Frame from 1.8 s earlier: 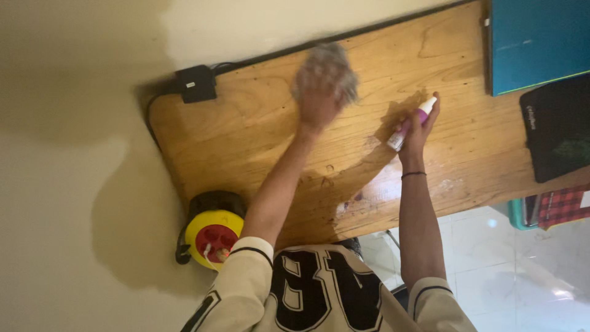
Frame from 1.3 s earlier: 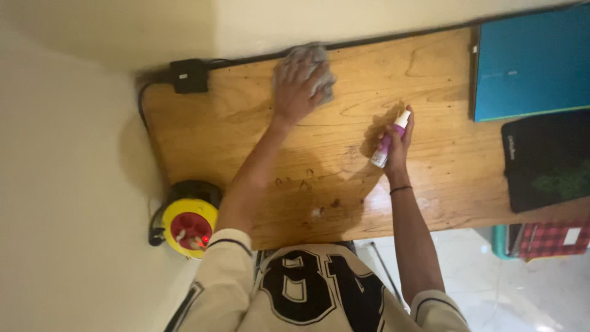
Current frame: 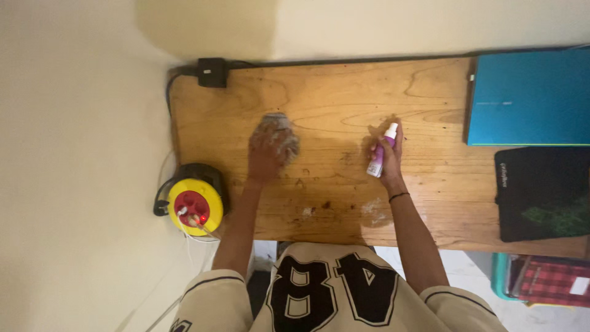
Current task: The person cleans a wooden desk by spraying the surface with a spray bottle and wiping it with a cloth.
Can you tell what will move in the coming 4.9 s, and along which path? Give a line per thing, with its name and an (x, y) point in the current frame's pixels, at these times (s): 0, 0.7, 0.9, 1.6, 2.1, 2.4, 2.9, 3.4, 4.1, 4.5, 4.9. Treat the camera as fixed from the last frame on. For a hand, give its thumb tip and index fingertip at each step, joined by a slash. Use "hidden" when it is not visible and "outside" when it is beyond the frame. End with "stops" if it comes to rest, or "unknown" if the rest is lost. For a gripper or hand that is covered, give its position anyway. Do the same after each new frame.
checkered cloth: (275, 139) (255, 125) (254, 125) (254, 120) (336, 129) (310, 172) (337, 111) (295, 154) (334, 172) (301, 126) (336, 143)
small purple spray bottle: (383, 149) (360, 141) (367, 144) (393, 146) stops
left hand: (286, 149)/(286, 131) (266, 134)/(263, 116) (265, 133)/(261, 114) (263, 130)/(261, 111) (349, 149)/(362, 133) (318, 187)/(329, 173) (355, 128)/(356, 103) (309, 168)/(304, 145) (346, 185)/(348, 163) (313, 140)/(312, 117) (347, 160)/(353, 140)
right hand: (379, 137)/(398, 117) (354, 140)/(368, 123) (360, 142)/(379, 128) (366, 158)/(401, 154) (375, 171)/(394, 159) (378, 165)/(395, 155) (374, 171)/(391, 154) (379, 170)/(396, 153) (383, 172)/(399, 156) (383, 173)/(400, 156) (378, 173)/(393, 157)

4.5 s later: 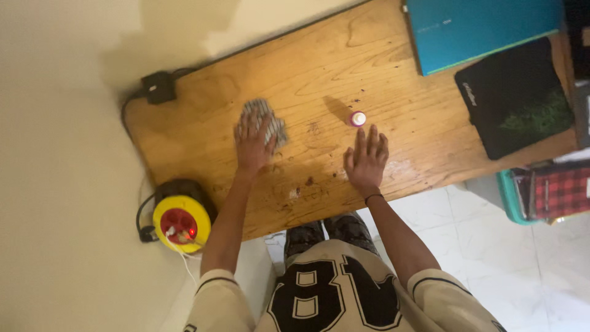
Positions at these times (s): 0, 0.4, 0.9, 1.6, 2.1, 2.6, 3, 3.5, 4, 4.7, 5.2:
checkered cloth: (261, 124) (298, 133) (207, 118) (177, 110) (193, 99) (240, 96) (201, 117) (285, 119) (241, 119) (253, 148) (222, 191)
left hand: (276, 135)/(268, 113) (313, 146)/(313, 126) (227, 122)/(213, 102) (194, 112)/(176, 97) (214, 105)/(199, 85) (256, 104)/(251, 84) (216, 122)/(205, 105) (304, 128)/(298, 110) (262, 114)/(242, 102) (274, 150)/(258, 134) (234, 195)/(229, 180)
right hand: (350, 149)/(361, 129) (345, 150)/(356, 132) (329, 152)/(333, 142) (261, 130)/(260, 111) (262, 130)/(262, 114) (266, 133)/(266, 117) (276, 151)/(272, 134) (302, 177)/(296, 161) (303, 172)/(298, 156) (307, 171)/(301, 156) (308, 171)/(303, 158)

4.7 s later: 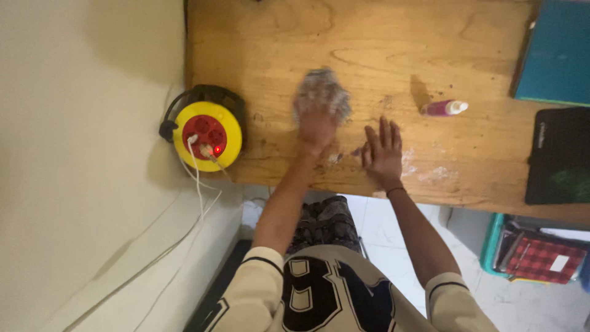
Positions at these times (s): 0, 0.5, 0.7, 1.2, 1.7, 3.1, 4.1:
checkered cloth: (322, 97) (276, 129) (287, 108) (306, 136) (330, 73) (352, 60) (357, 28)
left hand: (344, 108)/(335, 84) (287, 138)/(287, 120) (303, 115)/(294, 95) (315, 149)/(321, 134) (343, 88)/(346, 66) (352, 81)/(370, 68) (363, 46)/(373, 24)
right hand: (368, 145)/(369, 127) (368, 145)/(369, 129) (368, 148)/(369, 131) (369, 146)/(370, 130) (365, 146)/(369, 127) (343, 136)/(348, 119) (346, 137)/(353, 120)

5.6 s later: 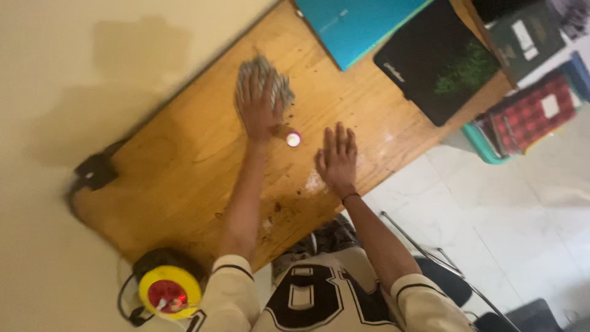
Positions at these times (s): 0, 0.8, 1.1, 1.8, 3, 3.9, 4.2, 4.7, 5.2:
checkered cloth: (263, 87) (248, 116) (247, 173) (225, 118) (285, 135) (287, 134) (288, 135) (301, 144) (352, 136)
small purple spray bottle: (292, 138) (292, 138) (292, 138) (292, 138) (366, 179) (401, 135) (411, 116) (400, 119) (400, 119)
left hand: (278, 95)/(270, 70) (264, 120)/(257, 101) (260, 180)/(255, 163) (241, 127)/(238, 108) (301, 147)/(300, 126) (301, 146)/(301, 126) (302, 146)/(301, 126) (313, 162)/(315, 141) (361, 155)/(371, 133)
right hand: (320, 149)/(329, 126) (318, 151)/(327, 130) (321, 154)/(329, 134) (322, 158)/(330, 140) (363, 167)/(378, 153) (387, 134)/(410, 122) (397, 115)/(419, 106) (398, 151)/(415, 136) (403, 157)/(416, 141)

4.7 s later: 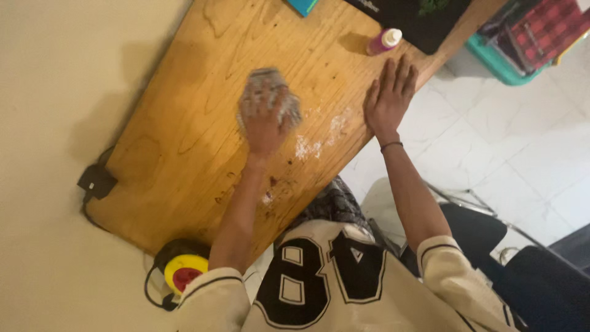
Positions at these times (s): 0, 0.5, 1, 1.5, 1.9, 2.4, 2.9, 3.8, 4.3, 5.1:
checkered cloth: (269, 101) (321, 80) (286, 115) (340, 131) (261, 152) (281, 144) (220, 118) (237, 121) (296, 164) (325, 145)
left hand: (287, 118)/(284, 94) (336, 98)/(341, 70) (301, 132)/(306, 110) (354, 148)/(362, 126) (275, 158)/(273, 141) (293, 156)/(296, 140) (239, 122)/(228, 103) (259, 131)/(254, 107) (308, 178)/(314, 156) (334, 162)/(344, 140)
right hand: (375, 84)/(390, 62) (382, 90)/(393, 68) (381, 91)/(394, 69) (382, 93)/(393, 71) (361, 100)/(374, 74) (320, 127)/(324, 105) (313, 133)/(321, 112) (322, 137)/(319, 122) (391, 87)/(404, 69) (390, 90)/(400, 75)

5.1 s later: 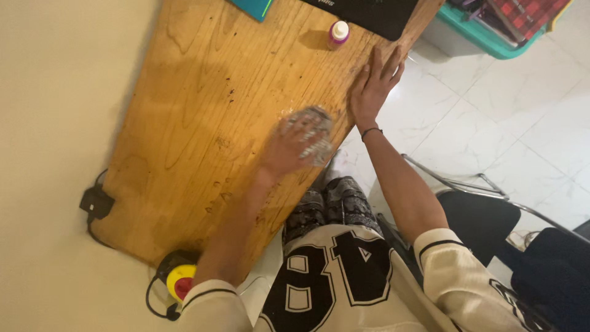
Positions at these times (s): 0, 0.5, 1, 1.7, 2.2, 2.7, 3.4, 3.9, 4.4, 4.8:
checkered cloth: (307, 136) (317, 102) (277, 160) (315, 170) (348, 128) (307, 172) (311, 180) (311, 138) (294, 211) (308, 165)
left hand: (320, 152)/(327, 127) (336, 119)/(335, 91) (291, 173)/(297, 152) (322, 183)/(334, 168) (358, 145)/(372, 125) (317, 182)/(325, 168) (321, 192)/(327, 175) (325, 147)/(327, 127) (306, 220)/(312, 205) (320, 175)/(328, 158)
right hand: (368, 66)/(376, 47) (380, 70)/(402, 54) (362, 127)/(375, 110) (379, 146)/(377, 132) (362, 150)/(366, 136) (364, 151)/(364, 136) (369, 141)/(369, 128) (346, 158)/(342, 147) (357, 154)/(350, 146) (355, 163)/(351, 152)

